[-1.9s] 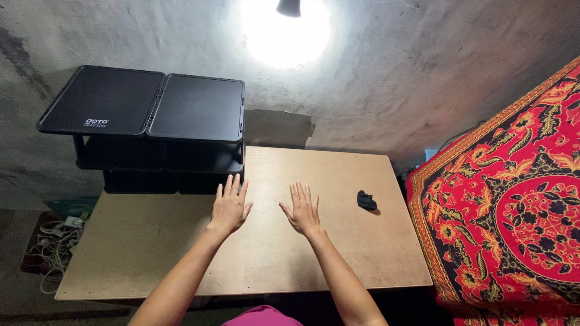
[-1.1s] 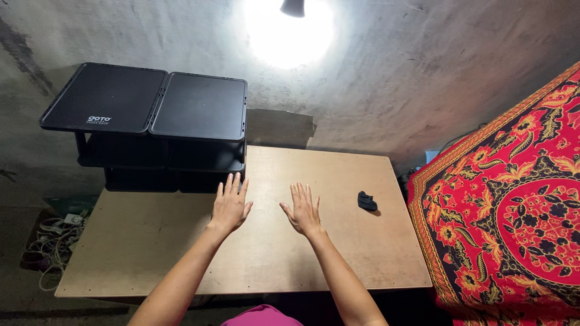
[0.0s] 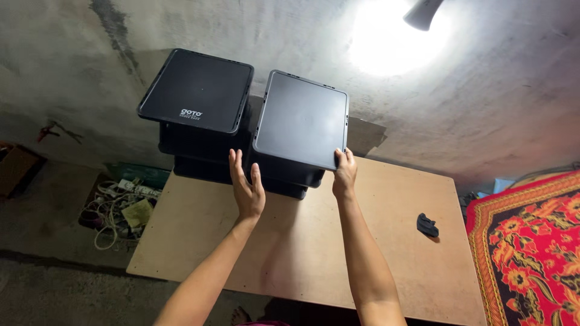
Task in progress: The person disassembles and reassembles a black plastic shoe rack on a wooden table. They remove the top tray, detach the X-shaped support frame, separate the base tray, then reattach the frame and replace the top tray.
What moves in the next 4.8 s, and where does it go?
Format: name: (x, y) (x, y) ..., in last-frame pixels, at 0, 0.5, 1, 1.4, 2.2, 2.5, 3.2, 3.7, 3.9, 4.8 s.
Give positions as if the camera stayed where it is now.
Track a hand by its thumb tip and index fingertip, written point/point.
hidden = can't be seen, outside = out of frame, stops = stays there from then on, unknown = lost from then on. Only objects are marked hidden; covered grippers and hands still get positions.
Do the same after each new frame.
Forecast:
black plastic shoe rack section: (292, 158) (329, 179) (308, 184) (327, 193) (321, 194) (318, 191) (318, 192) (315, 193) (315, 194) (298, 188)
black square top tray: (302, 119) (362, 157) (374, 182) (398, 198) (379, 212) (378, 211) (378, 212) stops
black X-shaped brace: hidden hidden (316, 167) (343, 189) (352, 202) (350, 201) stops
left hand: (256, 165)/(239, 150) (315, 171)/(307, 143) (358, 193)/(359, 168) (373, 222)/(375, 197) (355, 217)/(363, 185) (343, 206)/(357, 191) (347, 213)/(364, 183) (348, 203)/(365, 187) (348, 203)/(364, 187) (340, 205)/(362, 186)
right hand: (339, 150)/(337, 144) (388, 198)/(377, 192) (360, 222)/(349, 216) (384, 184)/(375, 176) (371, 204)/(372, 189) (368, 201)/(373, 188) (364, 203)/(380, 184) (371, 199)/(372, 189) (370, 198)/(371, 190) (376, 205)/(383, 192)

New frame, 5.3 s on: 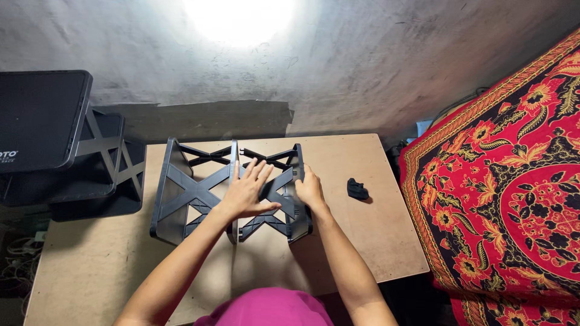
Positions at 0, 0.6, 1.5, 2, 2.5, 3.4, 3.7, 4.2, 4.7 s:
black square top tray: (300, 194) (331, 186) (314, 212) (312, 211) (316, 203) (325, 201) stops
black X-shaped brace: (267, 158) (317, 139) (323, 173) (327, 176) (327, 181) (327, 181) (323, 184) stops
black X-shaped brace: (264, 219) (293, 192) (276, 199) (278, 196) (281, 201) stops
left hand: (279, 208)/(268, 166) (282, 188)/(275, 166) (306, 245)/(299, 227) (310, 234)/(303, 219) (310, 203)/(302, 186) (311, 196)/(298, 183) (334, 211)/(310, 194) (339, 214)/(310, 194) (340, 214)/(311, 195)
right hand: (300, 180)/(299, 164) (343, 177)/(352, 163) (330, 218)/(336, 210) (339, 208)/(349, 197) (320, 187)/(323, 175) (325, 188)/(323, 180) (330, 195)/(330, 190) (330, 195)/(328, 192) (330, 197)/(330, 196)

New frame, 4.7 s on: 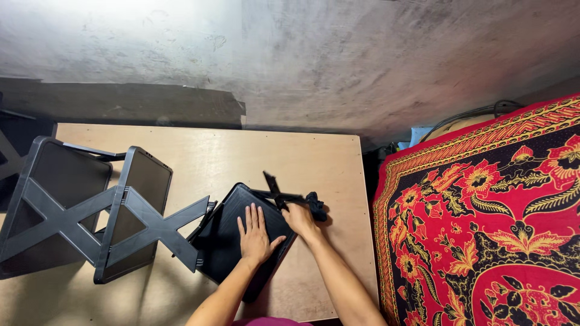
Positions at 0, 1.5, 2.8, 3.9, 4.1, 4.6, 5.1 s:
black X-shaped brace: (278, 196) (338, 250) (342, 253) stops
black X-shaped brace: (198, 230) (198, 230) (223, 251) (236, 237) (231, 228) (236, 222) (248, 209)
left hand: (286, 237)/(257, 208) (314, 245)/(324, 234) (237, 252)/(231, 243) (236, 233)/(237, 213) (234, 234)/(236, 213) (232, 250)/(226, 236) (228, 249)/(225, 250)
right hand: (284, 210)/(285, 208) (317, 265)/(325, 257) (281, 240)/(291, 206) (239, 249)/(253, 209) (238, 250)/(253, 208) (234, 242)/(245, 200) (239, 215)/(243, 198)

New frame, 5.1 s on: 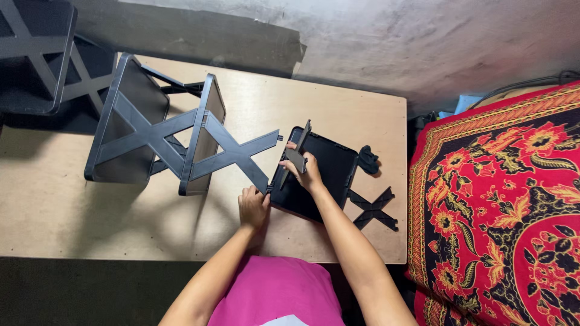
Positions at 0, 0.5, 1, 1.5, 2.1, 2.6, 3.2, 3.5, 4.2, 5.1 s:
black square top tray: (314, 176) (314, 176) (314, 176) (314, 176) (317, 179) (334, 151) (331, 122) (324, 120) (339, 122) (365, 125)
black X-shaped brace: (295, 157) (338, 178) (374, 200) (380, 209) stops
small black cloth: (368, 160) (368, 160) (368, 160) (368, 160) (368, 160) (368, 160) (368, 160) (369, 159) (368, 182) (368, 182)
left hand: (269, 196)/(265, 197) (313, 208)/(314, 187) (355, 203)/(358, 196) (357, 202)/(361, 184) (290, 172)/(279, 157) (299, 147)/(289, 131) (294, 131)/(287, 122) (286, 127)/(281, 119) (303, 133)/(299, 123) (376, 155)/(372, 128)
right hand: (283, 163)/(288, 149) (323, 174)/(332, 179) (359, 214)/(374, 206) (367, 211)/(380, 209) (334, 185)/(346, 182) (359, 165)/(366, 154) (366, 134)/(365, 123) (360, 165)/(365, 151) (371, 159)/(374, 152) (374, 151)/(383, 139)

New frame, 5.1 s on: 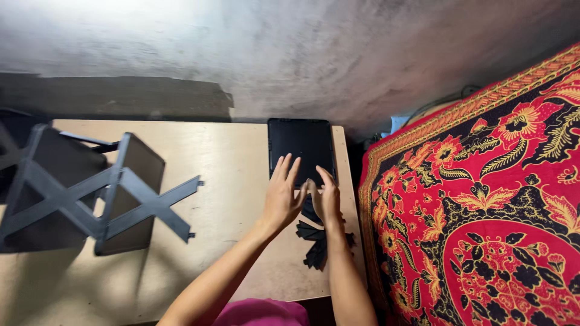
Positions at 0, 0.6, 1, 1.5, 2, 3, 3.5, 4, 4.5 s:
black plastic shoe rack section: (80, 192) (88, 194) (87, 188) (92, 188) (92, 188) (92, 188) (92, 188) (122, 189) (124, 187)
black X-shaped brace: (157, 206) (152, 203) (174, 192) (191, 212) (281, 244) (328, 242) (320, 256) stops
left hand: (304, 185)/(295, 160) (142, 191)/(126, 153) (134, 195)/(122, 157) (151, 207)/(136, 178) (260, 251)/(263, 239) (292, 243)/(287, 222) (164, 200)/(149, 175) (122, 191)/(123, 173) (124, 194)/(126, 174)
right hand: (310, 180)/(318, 167) (163, 226)/(163, 177) (184, 204)/(176, 179) (198, 218)/(202, 186) (283, 254)/(302, 230) (314, 241)/(323, 227) (188, 216)/(195, 193) (142, 191)/(162, 163) (155, 190)/(160, 162)

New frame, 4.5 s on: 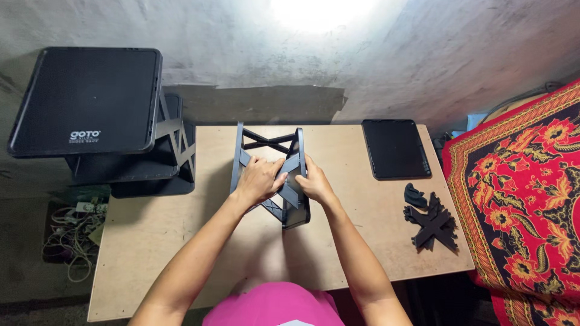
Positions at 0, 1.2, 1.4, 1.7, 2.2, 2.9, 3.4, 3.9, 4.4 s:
black plastic shoe rack section: (270, 174) (266, 174) (268, 174) (265, 176) (266, 177) (273, 142) (271, 156) stops
left hand: (286, 175)/(283, 160) (286, 175)/(282, 159) (277, 175)/(276, 158) (282, 175)/(280, 159) (250, 141)/(224, 117) (246, 168)/(237, 152) (245, 190)/(231, 172) (274, 166)/(268, 132) (269, 144)/(279, 126)
right hand: (299, 175)/(298, 152) (297, 164)/(297, 145) (304, 166)/(301, 143) (290, 168)/(300, 144) (293, 143)/(303, 138) (298, 162)/(304, 149) (295, 188)/(304, 175) (290, 174)/(309, 148) (306, 173)/(301, 152)

